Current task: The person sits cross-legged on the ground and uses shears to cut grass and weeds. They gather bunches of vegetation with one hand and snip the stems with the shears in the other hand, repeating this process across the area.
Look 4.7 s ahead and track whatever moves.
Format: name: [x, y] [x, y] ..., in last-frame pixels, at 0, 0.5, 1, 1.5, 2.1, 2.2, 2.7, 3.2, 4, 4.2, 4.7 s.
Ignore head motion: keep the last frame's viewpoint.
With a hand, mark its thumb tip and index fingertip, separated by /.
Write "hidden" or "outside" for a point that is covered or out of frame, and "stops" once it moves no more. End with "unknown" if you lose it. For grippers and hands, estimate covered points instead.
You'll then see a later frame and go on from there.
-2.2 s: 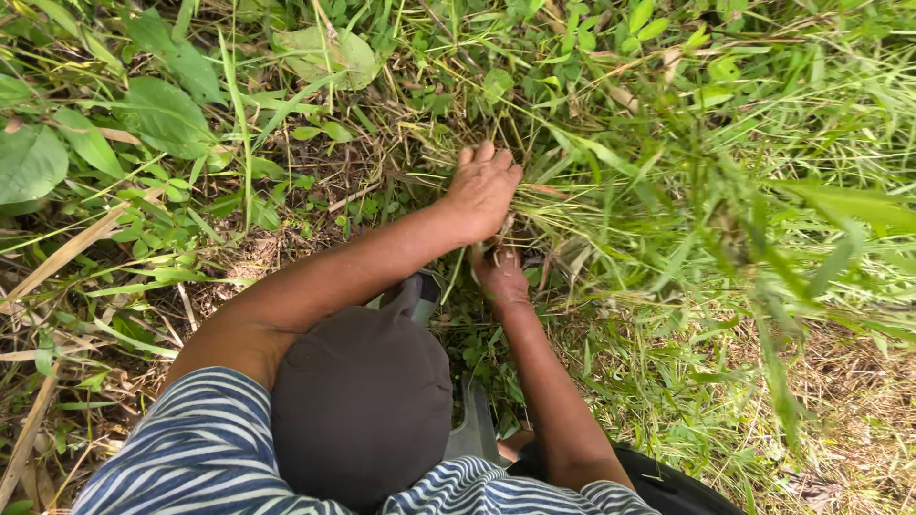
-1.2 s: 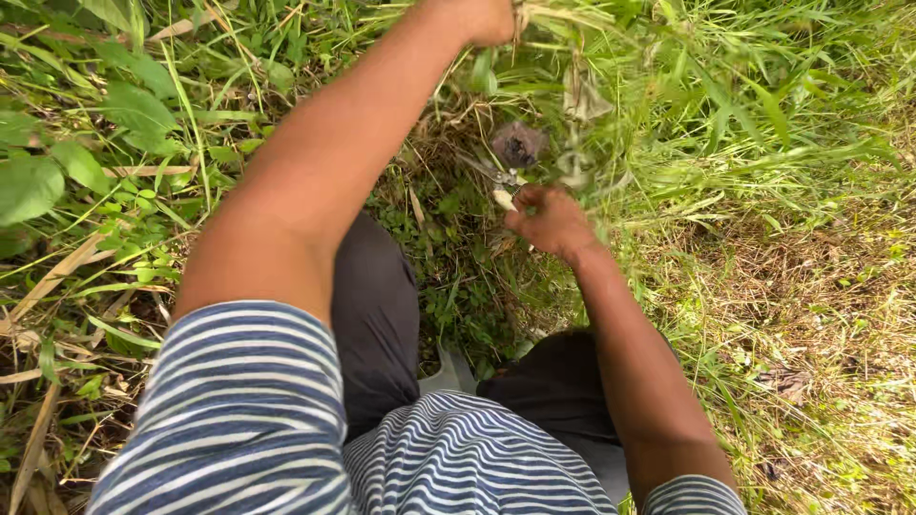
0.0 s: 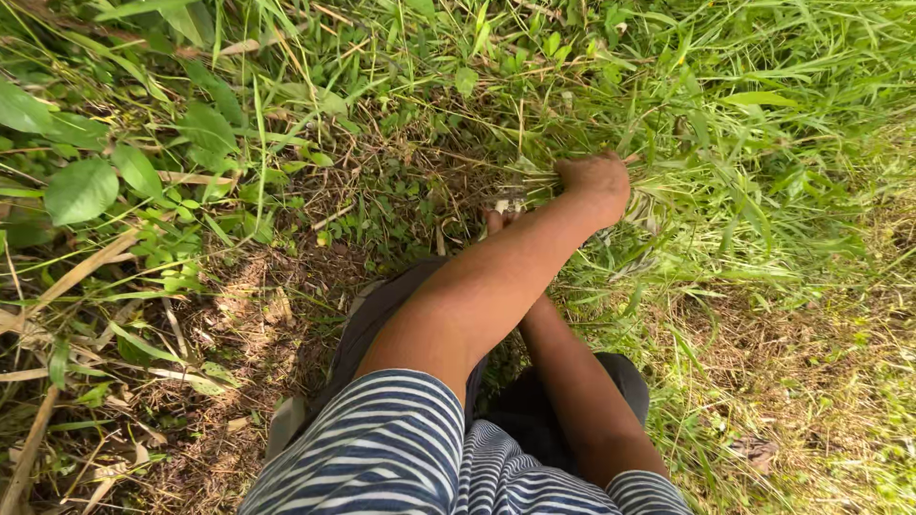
white-handled pruning shears: [507, 205] [528, 172] [522, 205] [512, 199] [531, 208] [529, 210] [538, 222] [529, 237] [478, 245] [511, 265] [554, 207]
large bunch of long grass: [673, 179] [668, 186] [673, 138] [549, 50] [639, 159] [636, 160] [633, 156] [625, 148] [637, 157] [563, 97] [487, 57]
left hand: [602, 196]/[600, 150] [605, 200]/[601, 168] [605, 133]/[599, 124] [532, 35]/[541, 13] [545, 184]/[570, 124] [540, 171]/[557, 134] [547, 164]/[563, 140] [537, 156]/[560, 122] [566, 165]/[569, 141] [536, 97]/[533, 63] [509, 47]/[501, 36]
right hand: [474, 237]/[493, 220] [488, 227]/[504, 213] [491, 234]/[505, 223] [504, 227]/[517, 218] [507, 225]/[526, 217] [503, 229]/[521, 219] [525, 256]/[541, 238] [526, 288]/[536, 262] [490, 286]/[493, 267] [521, 301]/[523, 278] [550, 258]/[567, 240]

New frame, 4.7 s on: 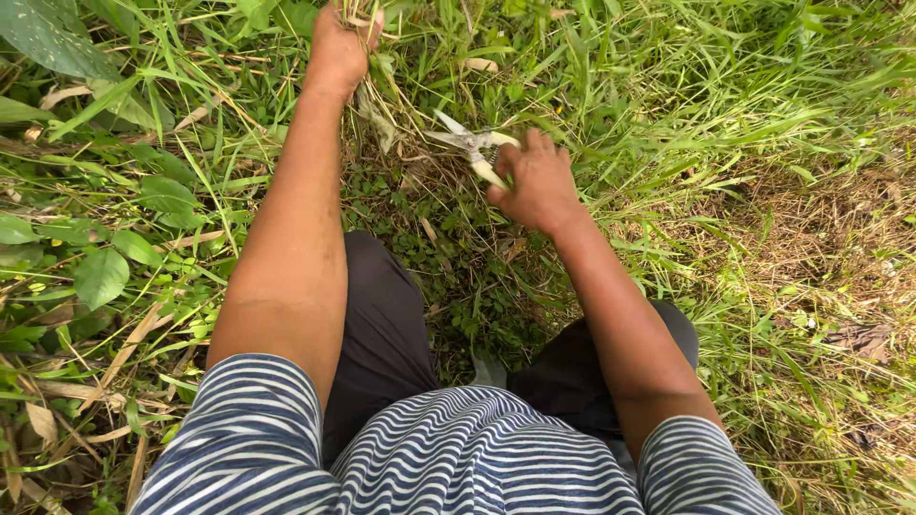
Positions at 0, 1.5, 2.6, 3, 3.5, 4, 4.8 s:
white-handled pruning shears: [477, 146] [413, 117] [426, 137] [415, 129] [408, 130] [410, 134] [439, 105]
large bunch of long grass: [369, 36] [368, 30] [310, 25] [340, 32] [332, 37] [318, 24] [377, 41]
left hand: [382, 17]/[374, 11] [392, 51]/[369, 39] [338, 23]/[322, 25] [368, 38]/[355, 35] [362, 44]/[350, 40] [348, 31]/[336, 23] [397, 61]/[367, 57]
right hand: [492, 196]/[505, 173] [427, 154]/[431, 135] [448, 175]/[447, 160] [433, 169]/[435, 148] [430, 174]/[428, 149] [430, 169]/[433, 154] [444, 142]/[456, 118]

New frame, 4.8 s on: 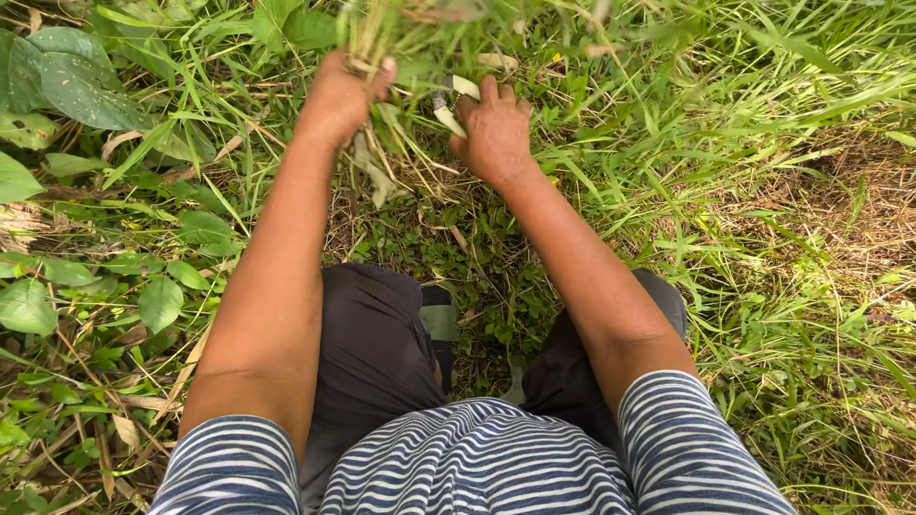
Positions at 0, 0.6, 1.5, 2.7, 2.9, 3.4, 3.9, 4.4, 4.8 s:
white-handled pruning shears: [448, 104] [436, 123] [418, 155] [449, 153] [491, 107] [609, 227] [717, 336] [816, 437] outside
large bunch of long grass: [375, 50] [343, 59] [306, 73] [383, 76] [427, 66] [848, 171] outside [793, 362] hidden
left hand: [395, 68]/[369, 67] [340, 22]/[319, 24] [275, 25]/[270, 31] [394, 40]/[380, 46] [446, 48]/[433, 42] [807, 216]/[820, 175] [882, 416]/[903, 342] [637, 284]/[632, 252] [593, 264]/[606, 253]
right hand: [457, 143]/[468, 115] [460, 163]/[462, 146] [438, 185]/[442, 171] [451, 178]/[456, 155] [491, 142]/[494, 124] [858, 203]/[847, 199] outside/[899, 418] [809, 449]/[827, 446] [891, 406]/[895, 390]

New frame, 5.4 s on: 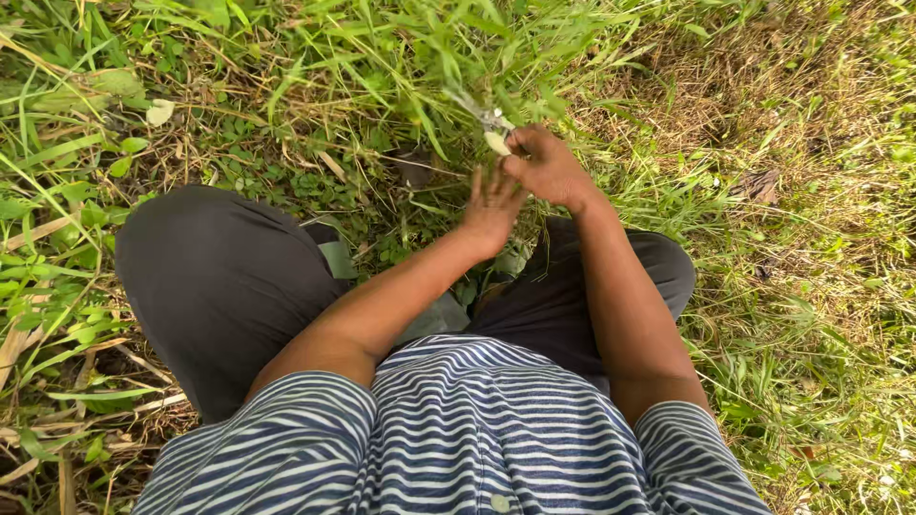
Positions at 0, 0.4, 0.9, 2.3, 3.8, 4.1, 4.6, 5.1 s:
white-handled pruning shears: [491, 124] [465, 177] [479, 166] [349, 148] [372, 166] [368, 170] [401, 203] [410, 211]
small bunch of grass and weeds: hidden hidden hidden [330, 152] [347, 167] [350, 183] [328, 162] [348, 156]
left hand: [501, 214]/[527, 177] [398, 293]/[400, 267] [339, 61]/[337, 86] [337, 144]/[351, 151] [354, 159]/[361, 163] [355, 177]/[365, 183] [330, 159]/[318, 179] [344, 135]/[337, 149]
right hand: [504, 168]/[507, 158] [473, 199]/[483, 186] [492, 197]/[508, 182] [359, 165]/[366, 153] [376, 177]/[393, 187] [376, 180]/[389, 188] [404, 222]/[418, 225] [419, 227]/[427, 230]

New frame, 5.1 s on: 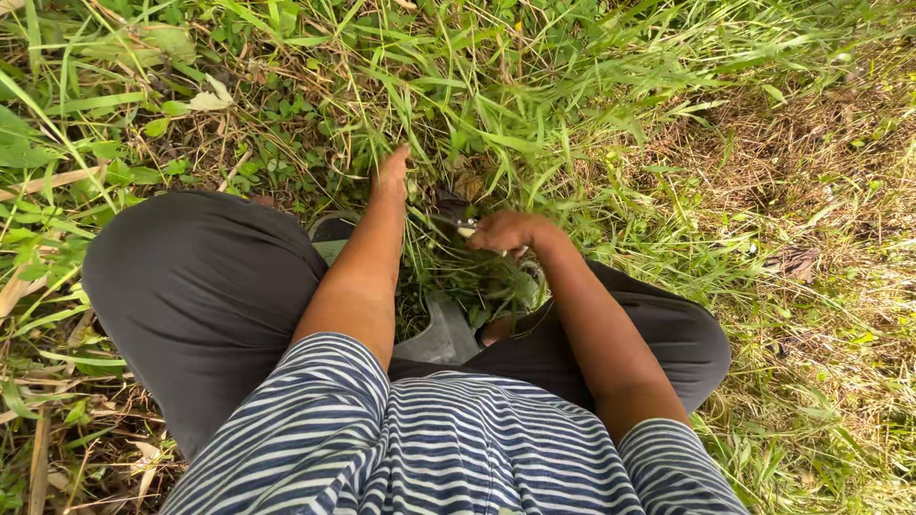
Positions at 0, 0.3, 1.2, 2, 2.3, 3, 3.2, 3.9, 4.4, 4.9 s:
white-handled pruning shears: [465, 226] [477, 187] [425, 167] [416, 176] [394, 172] [415, 168] [407, 175] [469, 186] [441, 205] [462, 184]
small bunch of grass and weeds: [406, 160] [408, 172] [394, 167] [382, 177] [374, 180] [381, 181] [385, 188] [440, 218] [430, 217] [471, 229]
left hand: [410, 140]/[396, 151] [407, 146]/[403, 147] [392, 160]/[396, 162] [381, 178]/[388, 181] [383, 180]/[385, 179] [386, 188]/[374, 184] [388, 188]/[375, 185] [440, 231]/[440, 227] [444, 243]/[435, 233] [468, 244]/[470, 234]
right hand: [472, 244]/[477, 248] [487, 205]/[491, 211] [425, 178]/[439, 187] [419, 192]/[438, 194] [398, 192]/[416, 188] [418, 190]/[431, 187] [408, 191]/[423, 186] [462, 196]/[481, 198] [443, 215]/[458, 220] [464, 198]/[480, 198]

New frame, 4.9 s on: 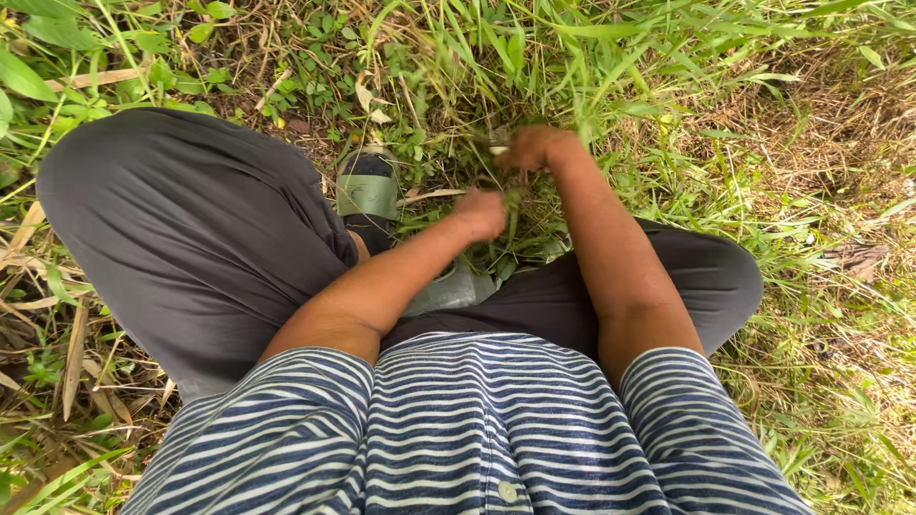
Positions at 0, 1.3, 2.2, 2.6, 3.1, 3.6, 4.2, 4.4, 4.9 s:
white-handled pruning shears: [498, 149] [532, 145] [487, 137] [511, 162] [492, 153] [490, 156] [484, 163] [494, 162] [497, 150]
small bunch of grass and weeds: [499, 197] [467, 150] [445, 146] [442, 151] [439, 154] [445, 159] stops
left hand: [495, 213]/[498, 203] [470, 129]/[452, 141] [455, 149]/[433, 156] [449, 147]/[432, 158] [446, 152]/[436, 162] [453, 153]/[455, 165] [449, 166]/[440, 175] [453, 166]/[443, 172] [451, 167]/[427, 168]
right hand: [499, 164]/[514, 166] [531, 160]/[545, 171] [482, 149]/[490, 162] [506, 164]/[530, 184] [488, 162]/[507, 178] [485, 169]/[496, 178] [481, 179]/[486, 181] [493, 176]/[502, 184] [495, 165]/[505, 176]

